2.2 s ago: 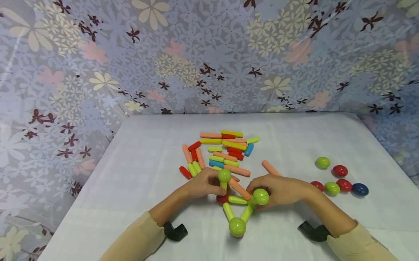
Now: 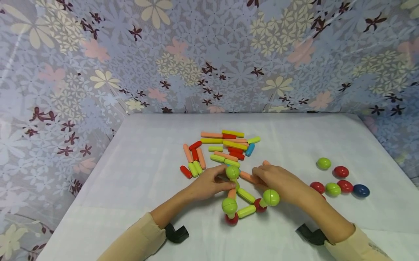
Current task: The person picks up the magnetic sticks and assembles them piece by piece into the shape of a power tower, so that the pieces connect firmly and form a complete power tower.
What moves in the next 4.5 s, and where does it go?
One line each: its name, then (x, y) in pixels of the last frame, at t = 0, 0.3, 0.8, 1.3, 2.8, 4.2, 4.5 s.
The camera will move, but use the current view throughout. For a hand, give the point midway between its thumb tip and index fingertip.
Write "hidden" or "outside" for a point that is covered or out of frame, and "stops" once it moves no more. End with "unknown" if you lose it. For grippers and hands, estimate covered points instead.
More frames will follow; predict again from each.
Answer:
long peach stick: (249, 177) (249, 178) (250, 181) (249, 186) (245, 208) stops
long peach stick: (266, 163) (266, 163) (266, 163) (266, 163) (266, 163) (248, 188) (249, 187)
right hand: (260, 185) (253, 182) (255, 181) (253, 185) (258, 189) (250, 182) (250, 184)

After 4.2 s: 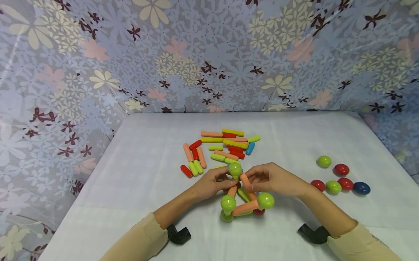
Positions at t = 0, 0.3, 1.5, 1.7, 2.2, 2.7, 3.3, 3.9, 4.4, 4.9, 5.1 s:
short blue stick: (238, 171) (238, 171) (238, 171) (238, 171) (238, 171) (240, 171) (242, 174) (257, 181) (253, 179) (245, 184) (248, 185)
short lime green stick: (219, 167) (219, 167) hidden hidden hidden hidden hidden (243, 175) (244, 179) stops
right hand: (250, 181) (250, 183) (252, 183) (253, 182) (262, 175) (249, 179) (253, 182) (261, 176) (253, 166) (250, 173) (249, 176)

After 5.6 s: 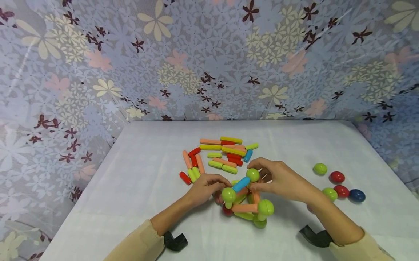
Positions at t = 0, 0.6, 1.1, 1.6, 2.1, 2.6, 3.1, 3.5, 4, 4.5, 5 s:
magnetic stick-and-ball tower: (247, 200) (239, 203) (239, 201) (239, 202) (239, 202) (241, 205) (235, 201) stops
long peach stick: (256, 197) (243, 192) (242, 191) (242, 192) (243, 193) (241, 197) hidden hidden hidden hidden hidden
short blue stick: (241, 185) (229, 191) (229, 191) (229, 191) (229, 191) (233, 205) (237, 206) stops
short blue stick: (248, 156) (248, 156) (253, 163) (248, 174) (243, 185) (241, 189) (226, 191) stops
short red stick: (235, 162) (235, 162) (235, 162) (235, 162) (235, 162) (235, 162) (235, 162) (235, 162) (235, 160) (248, 171) (246, 186)
left hand: (232, 184) (236, 172) (236, 172) (236, 172) (236, 172) (229, 178) (237, 173) stops
right hand: (254, 179) (251, 169) (257, 162) (254, 173) (248, 187) (256, 187) (243, 176) (245, 169) (244, 168) (250, 171) (249, 185)

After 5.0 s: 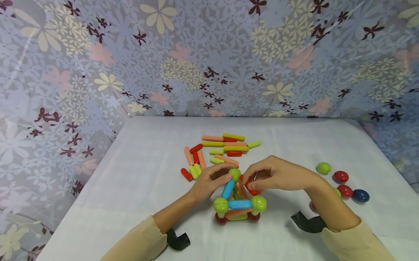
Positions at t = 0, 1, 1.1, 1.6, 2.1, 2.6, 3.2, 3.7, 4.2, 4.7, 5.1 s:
magnetic stick-and-ball tower: (238, 200) (237, 198) (237, 196) (238, 195) (238, 196) (238, 196) (238, 195) (238, 195) (238, 195) (237, 196) (229, 196)
short blue stick: (240, 204) (242, 201) (245, 197) (248, 192) (248, 193) (248, 193) (248, 193) (247, 192) (248, 192) (247, 192) (239, 188)
short blue stick: (228, 189) (226, 190) (226, 192) (231, 195) (231, 194) (231, 194) (231, 194) (231, 194) (231, 194) (230, 195) (228, 201)
short red stick: (250, 185) (242, 184) (239, 181) (238, 178) (237, 179) (238, 179) (238, 179) (236, 179) (237, 179) (234, 180) (221, 184)
short lime green stick: (245, 180) (245, 180) hidden hidden hidden hidden hidden (249, 170) (257, 169) (255, 168) (234, 163)
left hand: (239, 171) (233, 166) (232, 167) (239, 177) (238, 176) (238, 176) (237, 180) (236, 181) (235, 182) (235, 180) (233, 169)
right hand: (252, 183) (255, 192) (257, 185) (261, 179) (268, 164) (250, 180) (250, 175) (252, 170) (261, 167) (256, 176) (244, 172)

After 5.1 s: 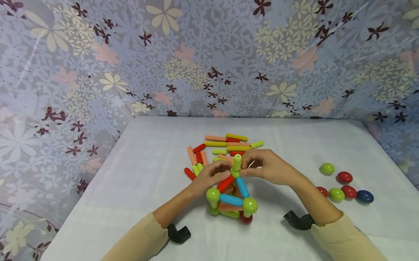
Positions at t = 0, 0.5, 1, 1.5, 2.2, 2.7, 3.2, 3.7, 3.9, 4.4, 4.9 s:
magnetic stick-and-ball tower: (232, 196) (231, 197) (232, 192) (231, 187) (232, 188) (232, 188) (237, 192) (234, 195) (234, 195) (233, 195) (233, 190)
long peach stick: (230, 207) (230, 210) (233, 205) (234, 200) (234, 200) (234, 200) hidden hidden hidden hidden hidden
short blue stick: (242, 188) (240, 187) (239, 181) (238, 174) (238, 174) (237, 174) (230, 180) (225, 184) (225, 185) (224, 185) (224, 182)
short blue stick: (231, 200) (231, 202) (235, 196) (235, 190) (236, 190) (235, 190) (247, 186) (243, 185) (243, 185) (242, 186) (239, 178)
short red stick: (225, 183) (222, 188) (223, 184) (222, 180) (222, 180) (221, 180) (235, 196) (234, 198) (234, 199) (234, 200) (235, 194)
short lime green stick: (237, 163) (231, 163) (227, 160) (224, 156) (223, 155) (224, 155) (216, 182) (214, 191) (213, 191) (213, 193) (216, 190)
short lime green stick: hidden hidden hidden (252, 162) (253, 174) (255, 177) (244, 159) (233, 161) (233, 161) (231, 162) (227, 157)
short lime green stick: (238, 168) (238, 168) (238, 168) (238, 168) (238, 168) (238, 168) (238, 168) (238, 168) (246, 171) (252, 168) (263, 176)
left hand: (236, 169) (236, 169) (233, 166) (230, 162) (230, 162) (228, 161) (234, 169) (236, 166) (236, 167) (236, 167) (233, 163)
right hand: (247, 172) (243, 167) (243, 174) (251, 162) (256, 177) (254, 184) (252, 172) (244, 171) (247, 174) (251, 167) (258, 179)

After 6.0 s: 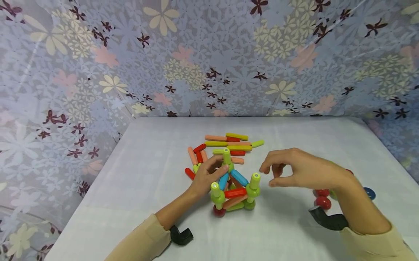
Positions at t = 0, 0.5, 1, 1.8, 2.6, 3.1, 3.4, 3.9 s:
magnetic stick-and-ball tower: (234, 189) (233, 189) (233, 187) (242, 193) stops
short blue stick: (240, 178) (239, 177) (239, 176) (247, 181) stops
short red stick: (236, 193) (235, 193) (234, 192) (244, 197) stops
short lime green stick: (215, 190) (215, 190) (215, 188) (223, 195) stops
short lime green stick: (255, 181) (255, 181) (253, 179) (265, 182) stops
lime green ball: hidden (328, 167) (306, 154) (235, 143) (232, 145) stops
red ball: (350, 172) (350, 172) (350, 172) (350, 172) (323, 160) (305, 152) (281, 161) (268, 172)
left hand: (232, 163) (235, 160) (235, 159) (242, 162) stops
right hand: (269, 178) (327, 165) (305, 155) (246, 144) unknown

